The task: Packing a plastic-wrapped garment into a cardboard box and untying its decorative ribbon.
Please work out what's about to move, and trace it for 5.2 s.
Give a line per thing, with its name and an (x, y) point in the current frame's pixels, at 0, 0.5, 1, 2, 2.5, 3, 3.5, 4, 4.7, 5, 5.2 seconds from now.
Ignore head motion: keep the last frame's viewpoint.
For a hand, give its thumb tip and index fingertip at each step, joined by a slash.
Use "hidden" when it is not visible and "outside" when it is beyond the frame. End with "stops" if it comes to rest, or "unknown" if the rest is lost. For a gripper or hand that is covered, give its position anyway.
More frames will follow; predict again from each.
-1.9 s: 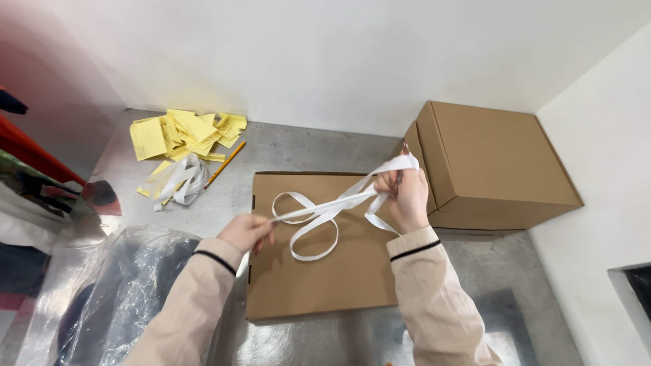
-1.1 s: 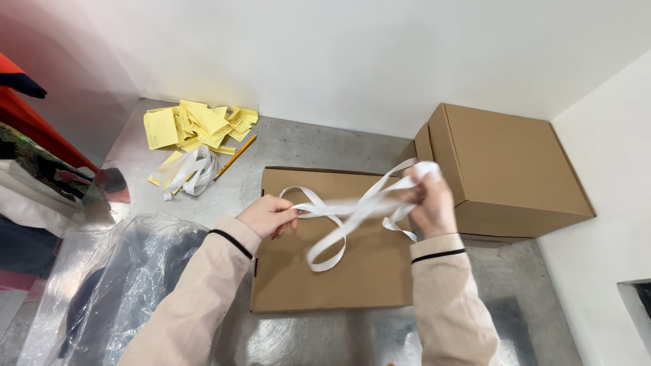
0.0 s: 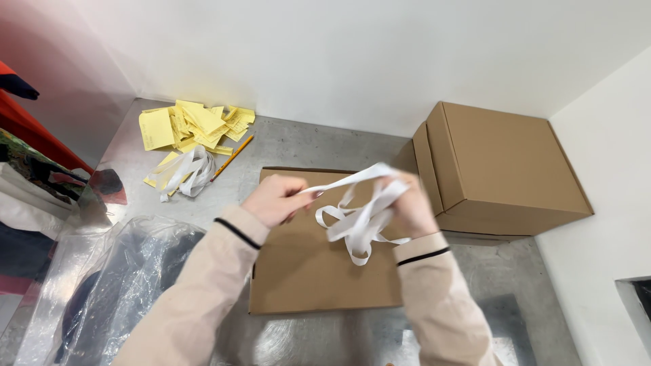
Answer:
white ribbon: (358, 213) (367, 209) (365, 215) (351, 238) (353, 225) (381, 156) (417, 167) (369, 171) (348, 200) (356, 230) (353, 197)
left hand: (316, 197)/(308, 209) (313, 211)/(313, 226) (280, 198)/(286, 210) (324, 245)/(327, 254) (311, 193)/(305, 215) (350, 199)/(335, 168) (390, 215)/(385, 220) (344, 171)/(336, 182) (367, 169)/(363, 168) (387, 178)/(381, 185) (358, 166)/(357, 172)
right hand: (363, 180)/(356, 191) (389, 172)/(384, 188) (427, 182)/(422, 202) (375, 294)/(360, 277) (337, 205)/(331, 206) (417, 125)/(424, 139) (448, 111)/(447, 110) (466, 192)/(469, 194) (395, 235)/(406, 183) (333, 225)/(331, 199) (332, 220)/(336, 226)

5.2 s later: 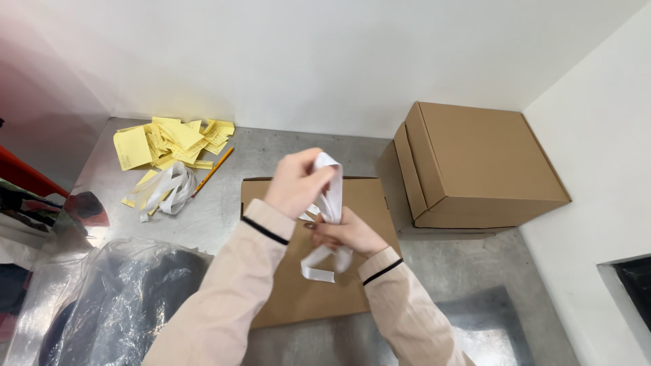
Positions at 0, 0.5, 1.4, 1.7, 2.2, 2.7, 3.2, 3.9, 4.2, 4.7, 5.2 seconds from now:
white ribbon: (330, 203) (334, 196) (329, 186) (308, 165) (288, 172) (324, 209) (202, 162) (169, 178) (169, 181) (159, 197) (159, 197)
left hand: (330, 173)/(330, 179) (282, 228)/(274, 205) (348, 207)/(344, 213) (330, 175)/(323, 193) (313, 192)/(304, 191) (357, 250)/(351, 214) (224, 192)/(217, 200) (164, 201)/(148, 187) (175, 204)/(141, 186) (239, 183)/(216, 181) (261, 181)/(242, 201)
right hand: (312, 228)/(316, 234) (371, 202)/(374, 206) (369, 200)/(355, 155) (304, 264)/(305, 256) (352, 228)/(356, 235) (337, 195)/(338, 203) (306, 201)/(306, 192) (293, 203)/(290, 207) (292, 206)/(288, 210) (377, 188)/(392, 181) (367, 183)/(381, 198)

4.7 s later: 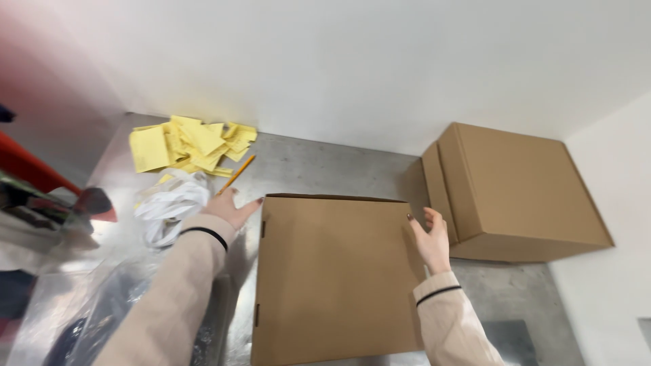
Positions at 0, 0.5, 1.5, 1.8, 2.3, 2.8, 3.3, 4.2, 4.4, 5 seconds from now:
brown cardboard box: (341, 277) (342, 274) (360, 258) (352, 260) (344, 262) (342, 262) (348, 267) (372, 286) (387, 284) (392, 211)
left hand: (260, 200)/(235, 194) (285, 201)/(261, 217) (233, 271)/(232, 237) (236, 286)/(247, 254) (246, 299)/(256, 276) (266, 318)/(253, 311) (266, 315)/(250, 315) (295, 319)/(261, 318) (272, 220)/(255, 203) (330, 149)/(272, 105)
right hand: (410, 218)/(425, 211) (401, 214)/(410, 227) (489, 268)/(469, 255) (467, 296)/(456, 289) (422, 304)/(429, 297) (420, 315)/(426, 317) (447, 318)/(440, 316) (508, 308)/(476, 313) (586, 249)/(537, 240) (464, 168)/(539, 155)

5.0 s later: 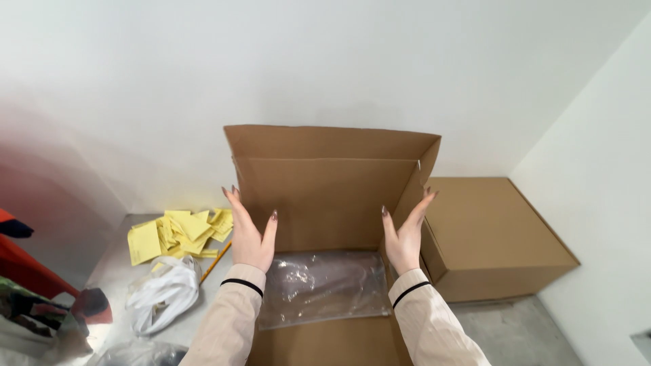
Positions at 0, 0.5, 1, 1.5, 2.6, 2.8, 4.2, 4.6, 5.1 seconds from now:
plastic-wrapped mauve garment: (323, 288) (323, 288) (323, 288) (318, 284) (305, 304) (243, 347) outside outside outside
left hand: (274, 214)/(225, 189) (279, 222)/(247, 201) (281, 298)/(260, 287) (281, 280)/(261, 288) (260, 321)/(242, 335) outside outside outside outside
right hand: (384, 211)/(435, 192) (364, 218)/(393, 196) (354, 288)/(368, 265) (347, 266)/(371, 264) (334, 282)/(350, 273) (282, 299)/(296, 280) outside/(144, 361) outside/(205, 345) outside/(267, 348)

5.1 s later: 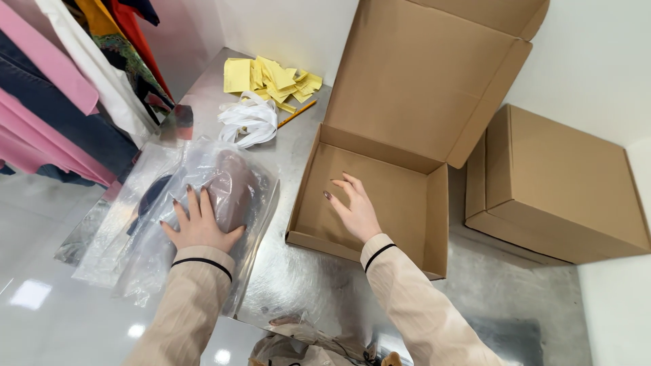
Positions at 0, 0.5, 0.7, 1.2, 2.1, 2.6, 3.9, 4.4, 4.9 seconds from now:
brown cardboard box: (387, 153) (387, 153) (387, 153) (387, 153) (387, 143) (387, 164) (393, 175) (383, 184) (378, 180)
plastic-wrapped mauve garment: (209, 208) (272, 146) stops
left hand: (243, 230)/(202, 190) (309, 207)/(282, 174) (347, 189)/(330, 158) (381, 65)/(358, 11) (354, 13)/(346, 27) (336, 104)/(339, 87) (341, 158)/(334, 108) (307, 203)/(332, 181) (313, 211)/(329, 188)
right hand: (327, 197)/(333, 183) (344, 198)/(350, 184) (383, 190)/(395, 175) (505, 103)/(549, 83) (550, 64)/(536, 86) (521, 171)/(520, 158) (493, 192)/(499, 186) (482, 257)/(493, 218) (455, 249)/(452, 225)

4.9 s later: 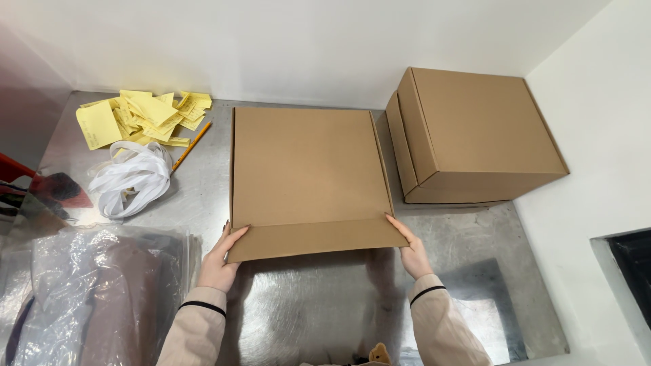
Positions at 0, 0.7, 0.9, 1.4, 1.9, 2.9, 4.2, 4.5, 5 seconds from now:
brown cardboard box: (310, 181) (319, 174) (317, 149) (315, 141) (310, 150) (304, 190) (310, 189) (413, 140) (500, 133)
left hand: (238, 260)/(247, 228) (189, 154)/(201, 138) (188, 119)/(196, 113) (200, 83)/(192, 83) (210, 136)/(180, 98) (295, 214)/(282, 188) (218, 246)/(209, 225) (339, 174)/(319, 149) (467, 153)/(433, 133)
right hand: (398, 239)/(387, 215) (456, 152)/(435, 138) (454, 129)/(432, 116) (460, 102)/(424, 108) (409, 156)/(442, 109) (304, 208)/(316, 182) (434, 209)/(443, 192) (532, 182)/(543, 169) (527, 181)/(560, 174)

